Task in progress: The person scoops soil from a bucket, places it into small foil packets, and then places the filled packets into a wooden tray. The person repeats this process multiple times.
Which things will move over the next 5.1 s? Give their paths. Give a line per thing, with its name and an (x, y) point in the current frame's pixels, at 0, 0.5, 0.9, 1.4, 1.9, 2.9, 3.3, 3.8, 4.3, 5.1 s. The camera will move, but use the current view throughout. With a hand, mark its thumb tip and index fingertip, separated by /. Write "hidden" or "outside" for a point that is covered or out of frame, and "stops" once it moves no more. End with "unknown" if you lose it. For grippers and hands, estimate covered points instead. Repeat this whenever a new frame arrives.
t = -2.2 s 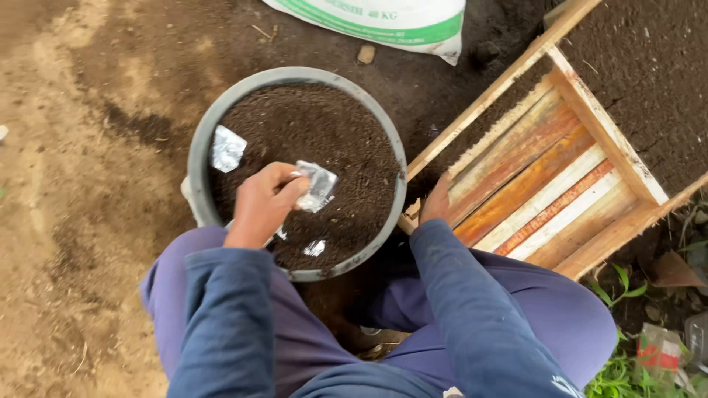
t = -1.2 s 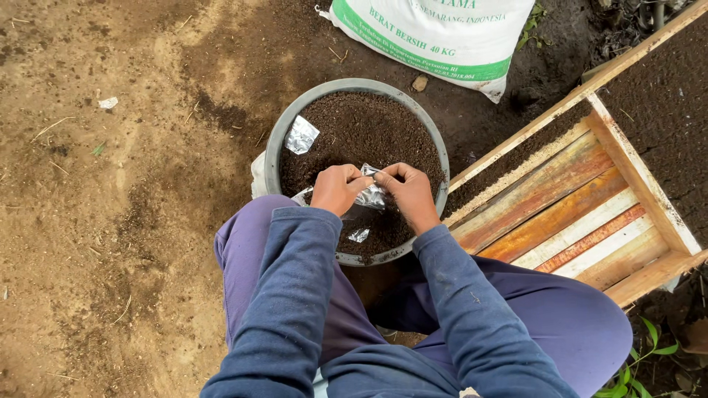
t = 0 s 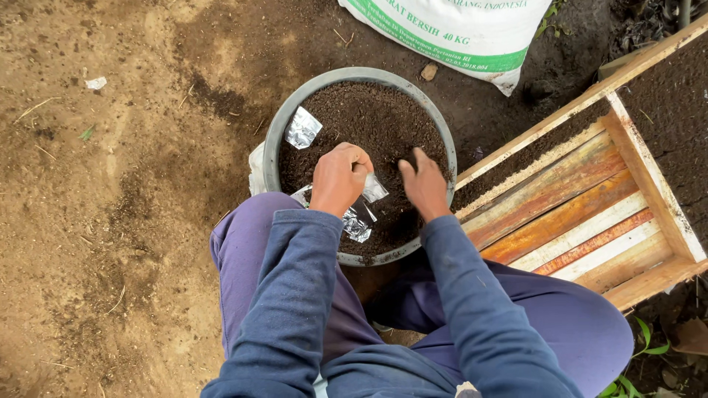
small foil packet: (373, 187) (379, 188) (381, 180) (377, 177) (376, 173) (416, 176) (463, 227) (448, 221) hidden hidden
left hand: (357, 162)/(369, 167) (377, 180)/(382, 177) (379, 177)/(373, 163) (380, 180)/(376, 157) (393, 182)/(379, 159) (403, 185)/(395, 164) (386, 180)/(370, 173) (383, 169)/(381, 166) (391, 166)/(390, 159) (392, 153)/(388, 161)
right hand: (402, 160)/(415, 151) (412, 123)/(397, 129) (387, 139)/(377, 147) (390, 167)/(382, 166) (399, 154)/(400, 156) (417, 186)/(415, 169) (462, 233)/(467, 229) (448, 226)/(450, 225) (396, 165)/(403, 154) (388, 161)/(393, 157)

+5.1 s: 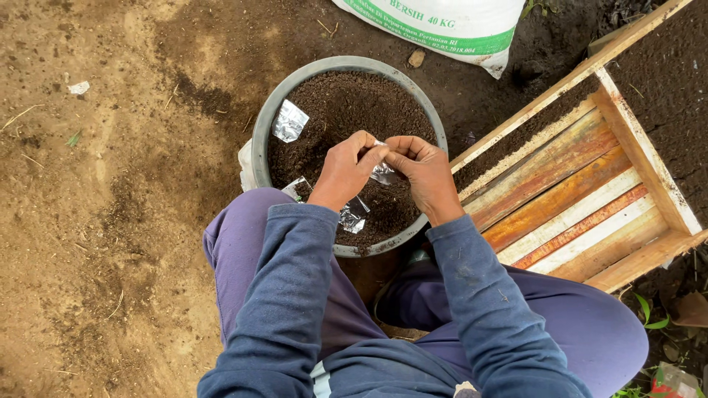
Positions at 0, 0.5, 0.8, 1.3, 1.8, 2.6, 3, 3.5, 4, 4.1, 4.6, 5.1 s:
small foil packet: (381, 165) (383, 161) (378, 162) (376, 174) (365, 179) (375, 174) (376, 167) (371, 165) (370, 167) (374, 168) (380, 173) (440, 159)
left hand: (381, 142)/(378, 151) (376, 138)/(375, 147) (375, 143)/(378, 149) (375, 161)/(377, 162) (355, 162)/(363, 168) (373, 174)/(374, 162) (387, 183)/(384, 157) (381, 181)/(379, 165) (388, 180)/(382, 159) (389, 183)/(385, 163) (401, 191)/(386, 158) (360, 195)/(346, 173)
right hand: (377, 150)/(382, 146) (384, 142)/(381, 147) (381, 160)/(390, 161) (377, 183)/(386, 180) (388, 181)/(385, 158) (390, 164)/(375, 160) (399, 171)/(388, 161) (403, 161)/(369, 162) (383, 161)/(380, 152) (409, 120)/(407, 136) (389, 118)/(388, 150) (435, 172)/(437, 157)

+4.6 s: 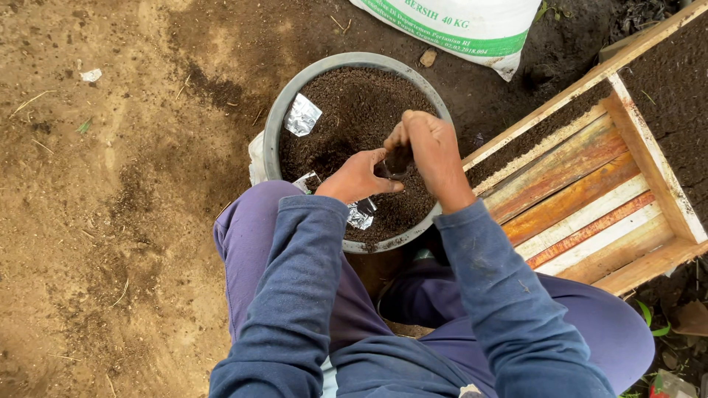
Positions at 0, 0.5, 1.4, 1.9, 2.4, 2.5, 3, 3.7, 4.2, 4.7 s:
small foil packet: (392, 169) (452, 158) (457, 213) hidden hidden hidden hidden hidden hidden hidden
small foil packet: (361, 212) (361, 212) (393, 179) (397, 172) (391, 184) (383, 177) (377, 178) (369, 170) (381, 171) (392, 159)
left hand: (413, 188)/(397, 155) (369, 191)/(356, 169) (381, 168)/(385, 160) (384, 156)/(383, 167) (390, 158)/(383, 168) (381, 166)/(376, 177) (371, 148)/(368, 159) (358, 163)/(366, 168) (381, 173)/(378, 158) (377, 156)/(387, 139)
right hand: (406, 113)/(405, 145) (447, 171)/(449, 155) (472, 175)/(469, 177) (394, 157)/(395, 156) (384, 178)/(396, 177) (382, 183)/(391, 179) (373, 166)/(381, 166) (369, 153)/(377, 149) (399, 124)/(388, 131) (409, 172)/(402, 160)

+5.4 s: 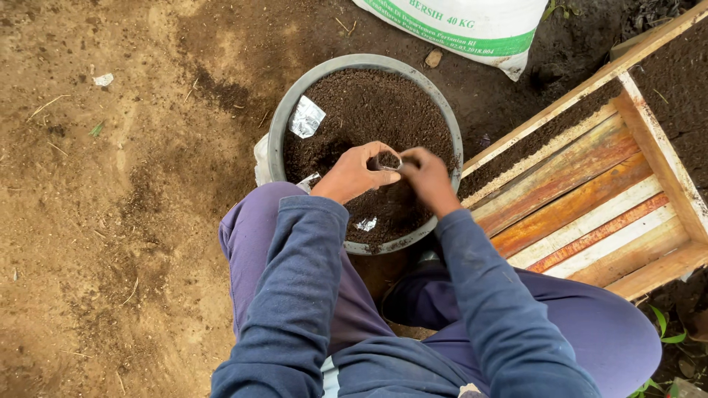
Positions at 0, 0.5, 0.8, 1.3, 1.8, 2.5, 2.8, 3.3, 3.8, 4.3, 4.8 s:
small foil packet: (387, 163) (391, 169) (389, 170) (503, 167) (457, 212) hidden hidden hidden hidden hidden hidden
small foil packet: (366, 224) (366, 224) (366, 224) hidden hidden (398, 171) (397, 167) (398, 183) (380, 177) (384, 178) (389, 174)
left hand: (399, 175)/(394, 156) (405, 184)/(391, 159) (407, 185)/(398, 167) (378, 212)/(364, 215) (364, 207)/(359, 206) (391, 177)/(389, 159) (396, 162)/(393, 159) (395, 152)/(394, 141) (365, 162)/(375, 170) (391, 182)/(388, 171) (394, 175)/(397, 165)
right hand: (397, 170)/(398, 163) (413, 109)/(416, 134) (367, 180)/(379, 141) (496, 177)/(498, 166) (456, 210)/(460, 207) (398, 170)/(402, 156) (401, 162)/(400, 158) (399, 169)/(406, 172) (395, 215)/(391, 167) (420, 124)/(407, 126) (406, 181)/(393, 174)

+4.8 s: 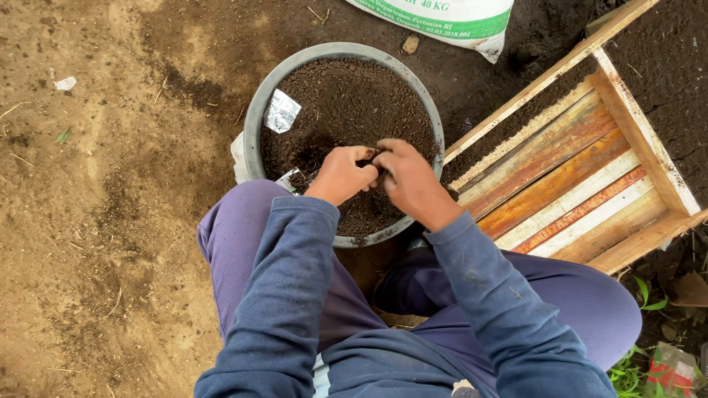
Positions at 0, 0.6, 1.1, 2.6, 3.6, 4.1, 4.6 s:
small foil packet: hidden hidden hidden (321, 178) (352, 145) (350, 169) (359, 165)
left hand: (374, 166)/(377, 156) (385, 171)/(367, 147) (386, 179)/(375, 150) (325, 188)/(305, 168) (340, 122)/(341, 128) (342, 143)/(345, 154) (347, 140)/(350, 143)
right hand: (387, 172)/(373, 165) (362, 178)/(364, 166) (385, 101)/(386, 132) (447, 160)/(448, 148) (365, 121)/(360, 151) (352, 140)/(358, 161) (365, 122)/(360, 142)

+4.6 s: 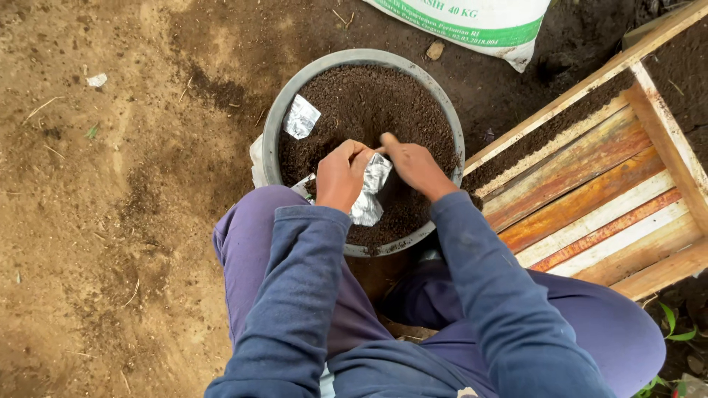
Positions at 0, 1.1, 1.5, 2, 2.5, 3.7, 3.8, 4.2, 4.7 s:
small foil packet: (376, 174) (379, 185) (374, 184) (384, 177) (389, 173) (393, 163) (394, 164) (471, 156) (476, 197)
small foil packet: (366, 209) (366, 209) (366, 209) (366, 209) (366, 209) (366, 209) (366, 209) (373, 197) (389, 180)
left hand: (365, 148)/(368, 151) (382, 159)/(378, 166) (360, 156)/(372, 162) (388, 172)/(388, 162) (387, 170)/(391, 162) (407, 181)/(401, 160) (404, 183)/(401, 160) (371, 174)/(365, 157) (374, 171)/(369, 167)
right hand: (384, 131)/(379, 150) (377, 168)/(391, 171) (374, 166)/(388, 151) (416, 111)/(401, 118) (404, 171)/(390, 166) (403, 115)/(400, 140) (389, 129)/(383, 128) (468, 167)/(467, 149) (479, 200)/(482, 193)

